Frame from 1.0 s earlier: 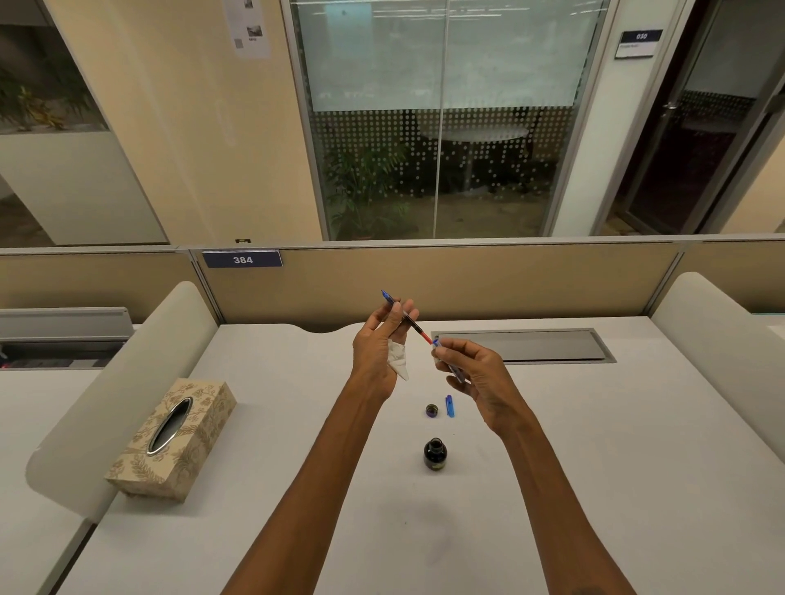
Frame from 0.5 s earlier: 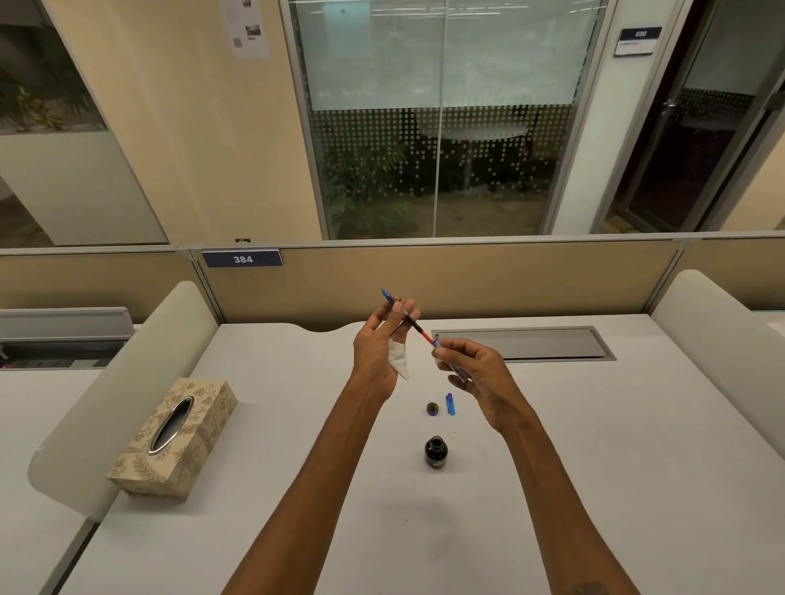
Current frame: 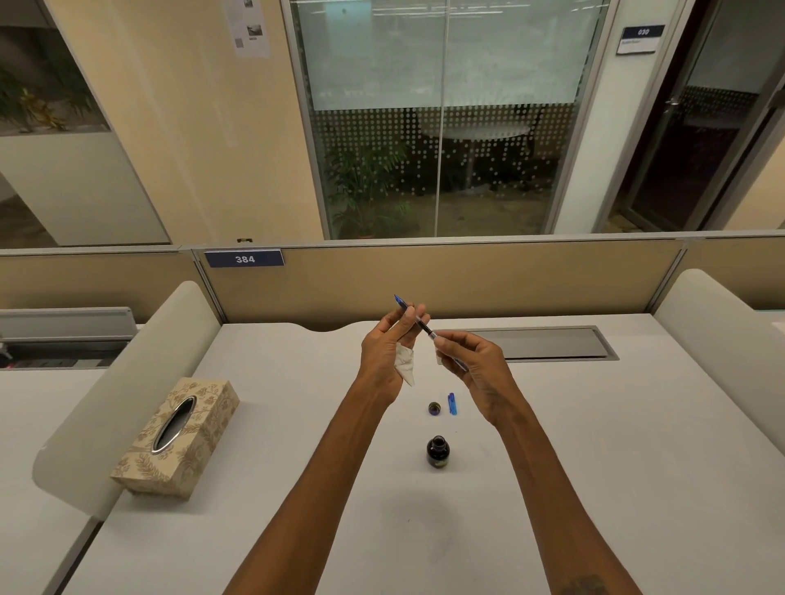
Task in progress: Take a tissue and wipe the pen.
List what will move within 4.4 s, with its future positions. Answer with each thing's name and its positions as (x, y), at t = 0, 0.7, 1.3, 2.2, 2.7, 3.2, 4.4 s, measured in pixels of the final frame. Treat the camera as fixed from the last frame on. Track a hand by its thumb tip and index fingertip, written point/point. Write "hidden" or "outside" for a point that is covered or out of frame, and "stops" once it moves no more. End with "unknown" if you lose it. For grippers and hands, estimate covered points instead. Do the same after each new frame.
blue and silver fountain pen: (429, 332) (434, 331) (435, 336) (438, 341) (437, 340) (438, 341) (447, 365)
white tissue: (405, 363) (410, 368) (412, 369) (413, 374) (414, 373) (414, 374) (422, 389)
left hand: (411, 314)/(412, 306) (420, 319)/(423, 311) (418, 322)/(423, 314) (420, 325)/(428, 321) (421, 326)/(430, 320) (424, 328)/(431, 323) (435, 345)/(443, 341)
right hand: (439, 343)/(436, 337) (437, 337)/(431, 339) (442, 332)/(427, 347) (445, 334)/(432, 339) (439, 334)/(430, 342) (431, 342)/(434, 341) (443, 361)/(441, 357)

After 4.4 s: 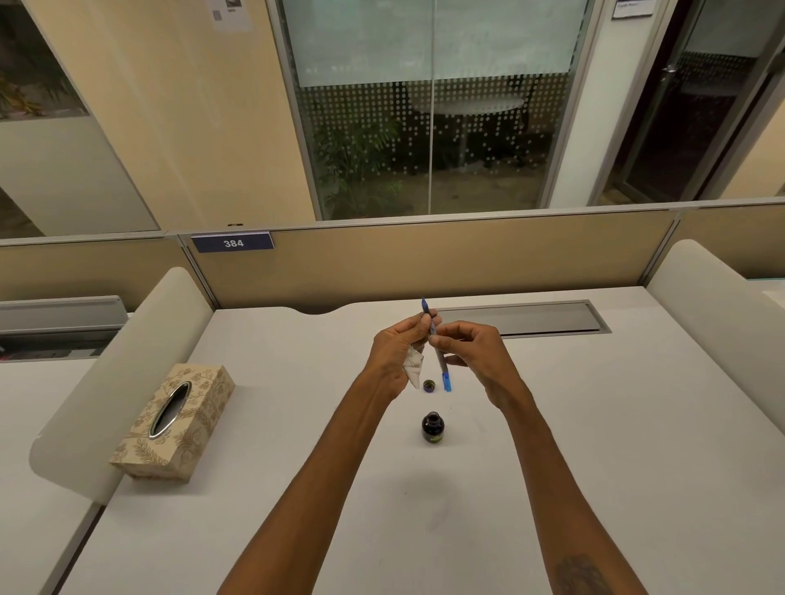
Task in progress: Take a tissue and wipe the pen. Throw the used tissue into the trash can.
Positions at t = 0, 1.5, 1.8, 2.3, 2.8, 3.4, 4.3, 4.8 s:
blue and silver fountain pen: (435, 340) (457, 430) (448, 433) stops
white tissue: (413, 366) (408, 390) (409, 380) (408, 356) (403, 352) (421, 331) (411, 336) (409, 334)
left hand: (426, 322)/(433, 318) (414, 353)/(418, 346) (405, 335)/(417, 338) (399, 315)/(408, 314) (372, 319)/(378, 307) (410, 328)/(418, 329) (405, 336)/(403, 326) (401, 336)/(395, 321)
right hand: (434, 337)/(432, 333) (455, 430)/(458, 434) (457, 378)/(458, 378) (410, 361)/(408, 350) (402, 360)/(399, 345) (418, 336)/(422, 333) (417, 334)/(413, 326) (416, 339)/(412, 327)

